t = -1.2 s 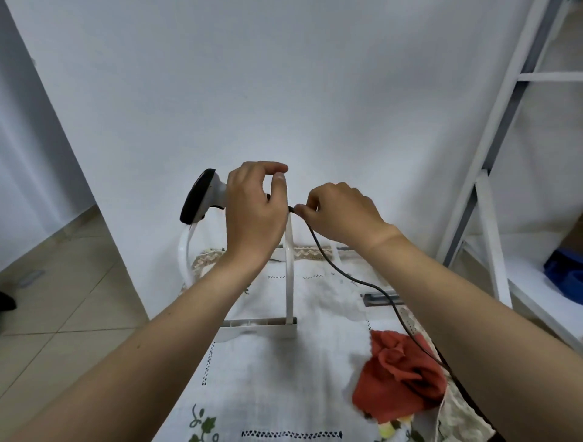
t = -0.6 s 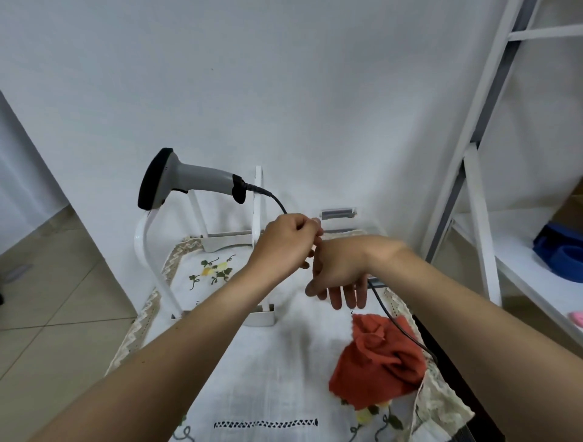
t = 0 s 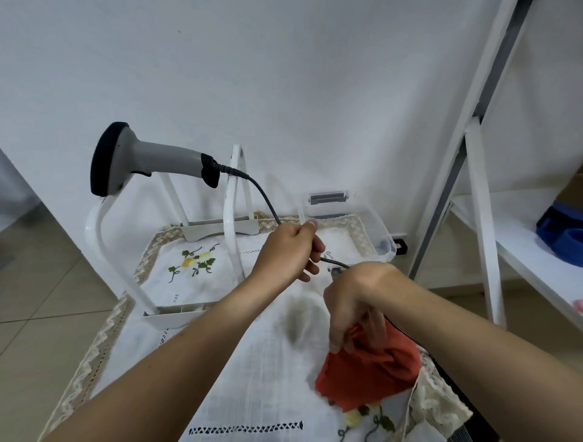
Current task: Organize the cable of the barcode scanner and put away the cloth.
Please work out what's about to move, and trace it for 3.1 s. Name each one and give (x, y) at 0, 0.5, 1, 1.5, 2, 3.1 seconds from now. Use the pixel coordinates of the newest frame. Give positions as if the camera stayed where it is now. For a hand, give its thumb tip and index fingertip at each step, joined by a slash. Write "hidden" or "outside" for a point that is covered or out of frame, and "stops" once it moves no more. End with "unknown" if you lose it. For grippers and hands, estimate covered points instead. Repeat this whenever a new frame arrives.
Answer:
red cloth: (369, 366) (365, 359) (315, 323) (294, 226) (278, 189) (340, 224)
black barcode scanner cable: (332, 262) (324, 259) (348, 269) (361, 285) (334, 261) (334, 261)
left hand: (313, 221)/(321, 252) (317, 210)/(324, 245) (296, 162)/(313, 190) (294, 172)/(287, 181) (265, 118)/(236, 104) (310, 141)/(306, 149)
right hand: (334, 344)/(351, 346) (341, 323)/(355, 318) (293, 226)/(301, 233) (300, 115)/(295, 125) (301, 143)/(315, 109) (357, 217)/(356, 212)

